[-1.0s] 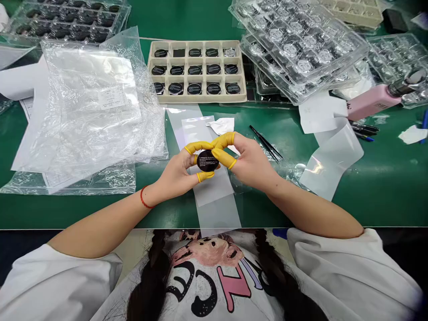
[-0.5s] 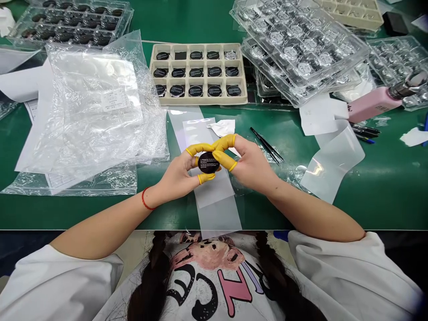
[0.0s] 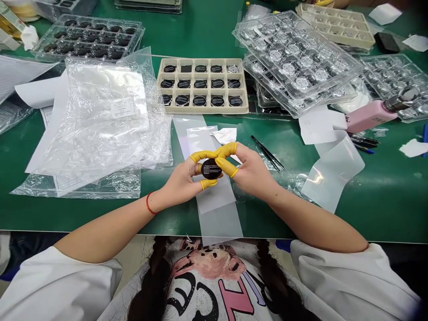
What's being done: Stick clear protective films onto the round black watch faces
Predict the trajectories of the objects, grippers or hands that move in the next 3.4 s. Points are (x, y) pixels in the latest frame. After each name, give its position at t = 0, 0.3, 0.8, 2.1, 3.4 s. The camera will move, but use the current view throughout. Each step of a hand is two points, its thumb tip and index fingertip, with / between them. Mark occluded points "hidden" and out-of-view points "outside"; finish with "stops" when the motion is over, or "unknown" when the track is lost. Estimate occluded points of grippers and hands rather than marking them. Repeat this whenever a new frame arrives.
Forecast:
round black watch: (211, 169) (211, 168) (211, 168) (207, 166) (206, 161)
small white card with yellow edge: hidden hidden hidden (239, 154) (205, 174)
right hand: (218, 160)/(218, 163) (217, 160)/(218, 163) (216, 159)/(219, 163) (241, 162)/(247, 155) (220, 170)/(210, 170)

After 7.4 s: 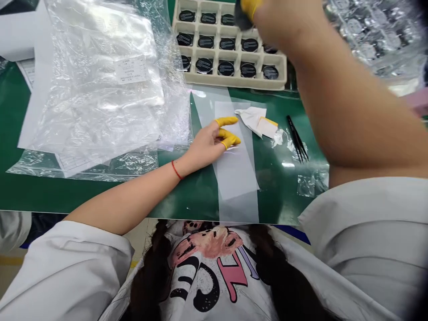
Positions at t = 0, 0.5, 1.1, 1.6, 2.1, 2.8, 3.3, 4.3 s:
round black watch: (244, 15) (250, 166) (269, 164) (256, 159) (252, 154) (253, 142) (269, 150) (257, 157)
crumpled white wipe: (251, 119) (251, 119) (249, 113) (242, 141) (250, 146) (255, 112) stops
clear plastic film sheet: hidden hidden (273, 176) hidden hidden hidden (257, 190) (277, 200)
left hand: (233, 141)/(236, 122) (250, 175)/(246, 139) (257, 173)/(246, 144) (255, 171)/(247, 144) (255, 167)/(244, 138) (246, 152)/(225, 116) (253, 159)/(237, 128) (251, 170)/(244, 141)
right hand: (243, 31)/(254, 27) (244, 153)/(241, 155) (257, 120)/(253, 116) (242, 151)/(230, 152) (244, 154)/(232, 152) (272, 136)/(277, 109) (242, 171)/(236, 167) (262, 139)/(265, 147)

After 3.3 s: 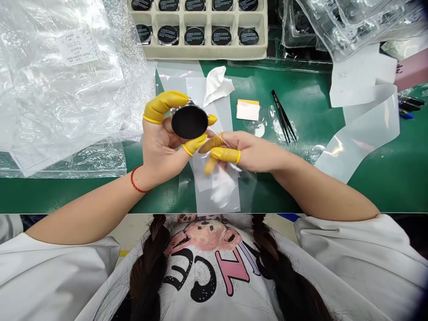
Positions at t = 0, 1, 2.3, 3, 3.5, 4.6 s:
round black watch: (189, 121) (212, 136) stops
clear plastic film sheet: (226, 178) (245, 188) stops
left hand: (213, 143)/(187, 104) (221, 156)/(213, 124) (225, 158)/(215, 125) (223, 158)/(214, 126) (221, 159)/(215, 126) (219, 155)/(214, 126)
right hand: (205, 157)/(204, 154) (222, 117)/(231, 127) (211, 128)/(221, 132) (214, 128)/(221, 131) (213, 127)/(220, 131) (252, 121)/(247, 101)

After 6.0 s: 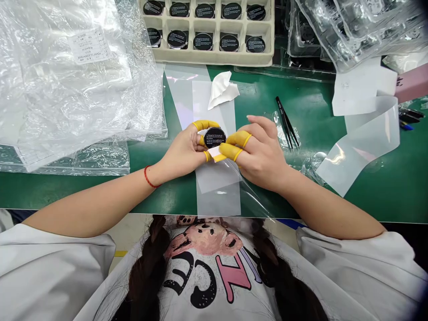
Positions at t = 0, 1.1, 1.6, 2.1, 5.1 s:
round black watch: (215, 138) (219, 133) outside outside outside
small white card with yellow edge: (218, 153) (257, 112) stops
left hand: (224, 158)/(218, 129) (223, 149)/(215, 117) (196, 121)/(188, 91) (196, 119)/(185, 87) unknown
right hand: (224, 150)/(217, 155) (221, 121)/(218, 101) outside outside unknown

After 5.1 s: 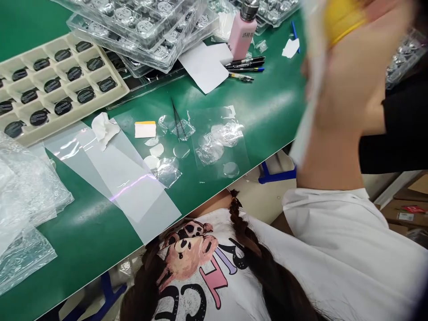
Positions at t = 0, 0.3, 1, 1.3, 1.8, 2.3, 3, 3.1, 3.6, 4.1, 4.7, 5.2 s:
small white card with yellow edge: (145, 129) (145, 129) (145, 129) (145, 129) (145, 129) (151, 130) (127, 116) stops
black tweezers: (178, 119) (178, 119) (178, 119) (178, 119) (178, 119) (178, 119) (177, 116) (175, 109) (168, 106) stops
translucent backing strip: hidden (219, 133) (230, 123) stops
clear film scraps: (154, 156) (154, 156) (154, 156) (154, 156) (154, 156) (154, 156) (150, 152) (144, 151) (152, 141) (145, 170) (141, 153) (161, 145)

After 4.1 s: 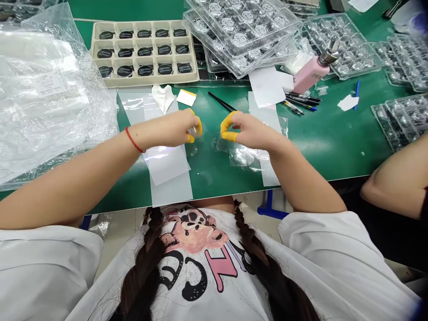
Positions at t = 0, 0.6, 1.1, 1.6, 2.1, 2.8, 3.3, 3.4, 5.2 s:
crumpled white wipe: (163, 97) (163, 97) (163, 97) (163, 97) (163, 97) (163, 97) (168, 93) (194, 114) hidden
clear film scraps: (196, 143) (201, 128) (215, 129) (273, 125) hidden hidden hidden hidden hidden
left hand: (189, 139)/(196, 137) (195, 128)/(198, 131) (204, 130)/(202, 131) (262, 131)/(273, 113) (222, 151)/(228, 143) (190, 164)/(194, 167) (170, 97)/(180, 99) (189, 116)/(198, 110) (137, 89)/(142, 80)
right hand: (224, 136)/(224, 137) (243, 129)/(236, 122) (273, 134)/(273, 125) (284, 136)/(281, 129) (250, 155)/(243, 151) (209, 178)/(196, 174) (267, 137)/(271, 128) (262, 120)/(263, 113) (275, 90)/(271, 82)

